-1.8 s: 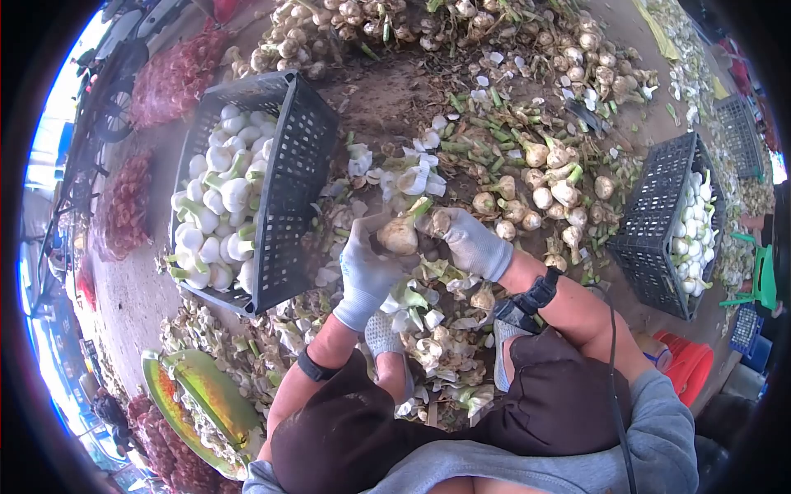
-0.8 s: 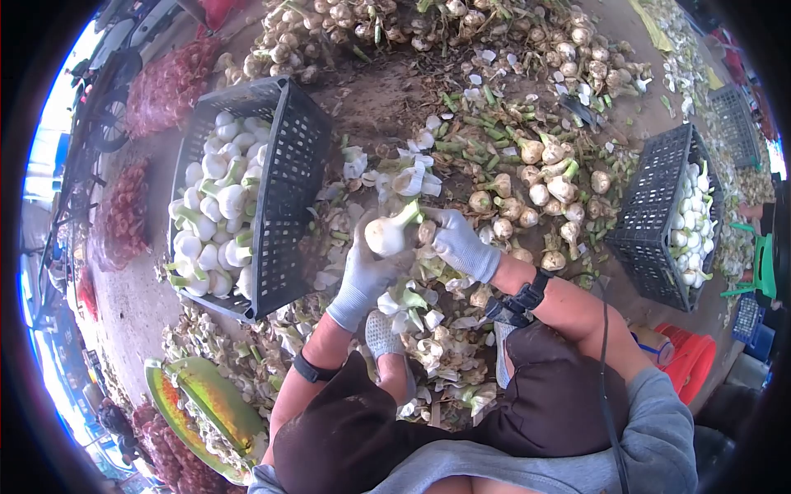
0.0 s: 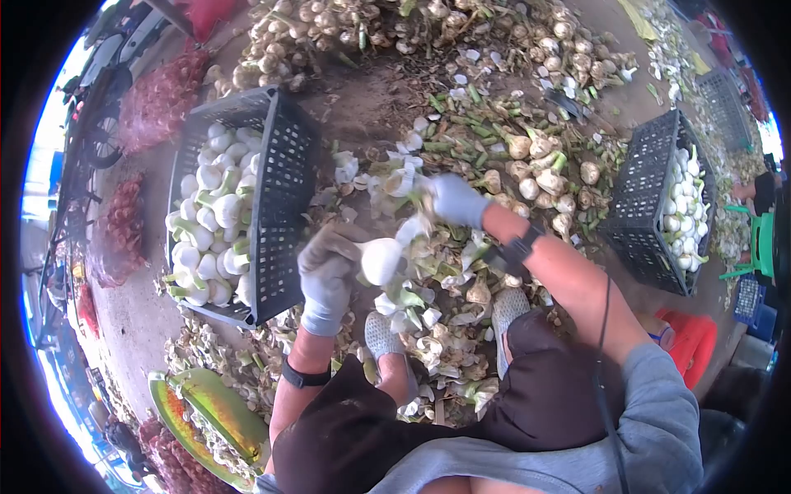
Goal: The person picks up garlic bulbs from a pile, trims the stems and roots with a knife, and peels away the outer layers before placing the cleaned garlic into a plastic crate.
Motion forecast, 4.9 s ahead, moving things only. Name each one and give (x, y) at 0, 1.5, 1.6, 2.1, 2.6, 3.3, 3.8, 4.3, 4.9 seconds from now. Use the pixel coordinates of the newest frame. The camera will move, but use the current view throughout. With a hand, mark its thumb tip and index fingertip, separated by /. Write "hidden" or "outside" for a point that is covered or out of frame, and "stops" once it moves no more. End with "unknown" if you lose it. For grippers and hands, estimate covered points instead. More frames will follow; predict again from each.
small garlic bulb with stem: hidden (391, 243) (391, 245) (385, 236) (392, 243) (364, 236) (363, 247) (375, 239) (667, 184)
left hand: (352, 264)/(354, 256) (392, 247)/(389, 234) (374, 240)/(393, 235) (398, 251)/(376, 223) (399, 257)/(376, 232) (374, 258)/(368, 219) (348, 231)/(367, 227) (356, 240)/(371, 223) (435, 323)/(442, 306)
right hand: (424, 208)/(421, 206) (413, 233)/(407, 233) (414, 237)/(409, 232) (407, 245)/(396, 227) (410, 238)/(397, 235) (406, 208)/(402, 203) (393, 203)/(383, 197) (466, 202)/(457, 174) (688, 189)/(659, 155)

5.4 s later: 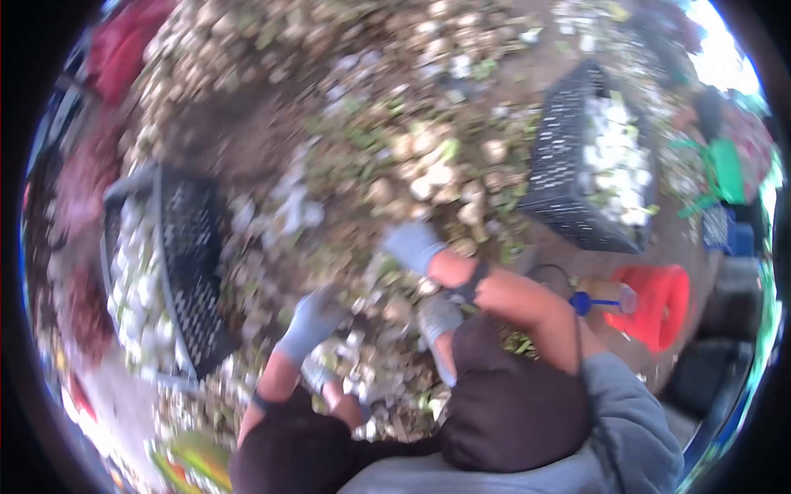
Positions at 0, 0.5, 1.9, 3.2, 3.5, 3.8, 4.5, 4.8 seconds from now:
small garlic bulb with stem: (347, 248) (284, 268) (278, 291) (273, 282) (279, 280) (276, 283) (276, 273) (282, 276)
left hand: (343, 310)/(339, 289) (262, 283)/(259, 242) (240, 285)/(268, 279) (268, 295)/(260, 287) (276, 296)/(269, 286) (279, 296)/(273, 289) (265, 295)/(269, 290) (259, 289)/(249, 283)
right hand: (399, 249)/(385, 244) (291, 254)/(273, 272) (298, 287)/(293, 277) (281, 311)/(263, 244) (286, 294)/(271, 239) (286, 284)/(274, 245) (291, 277)/(293, 270) (318, 287)/(305, 217)

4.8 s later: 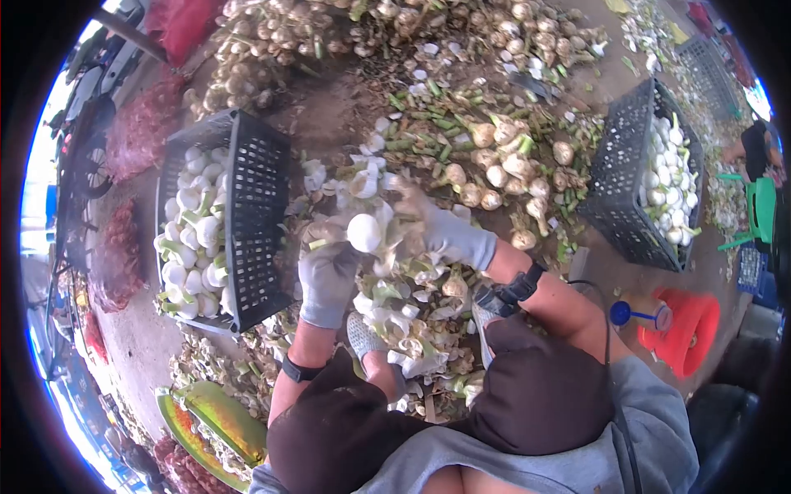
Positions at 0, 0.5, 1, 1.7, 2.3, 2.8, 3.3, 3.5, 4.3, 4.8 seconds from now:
large garlic bulb with thick stem: (485, 242) (485, 242) (456, 232) (330, 235) (305, 240) (306, 230) (297, 264) (288, 226) (204, 177) hidden
brown-skinned garlic bulb: (455, 288) (455, 288) (455, 288) (455, 288) (455, 288) (455, 288) (455, 288) (455, 288) (406, 267) (369, 250)
left hand: (339, 240)/(330, 233) (418, 297)/(434, 273) (350, 320)/(345, 280) (355, 248)/(310, 218) (287, 236)/(322, 226) (305, 238)/(284, 224) (271, 269)/(265, 259) (257, 247)/(250, 230) (299, 231)/(306, 218) (345, 241)/(353, 234)
right hand: (398, 247)/(394, 180) (665, 153)/(692, 130) (457, 239)/(446, 215) (339, 217)/(335, 224) (344, 228)/(336, 217) (342, 228)/(328, 226) (418, 118)/(415, 119) (359, 214)/(362, 149) (451, 303)/(434, 293) (371, 261)/(363, 187)

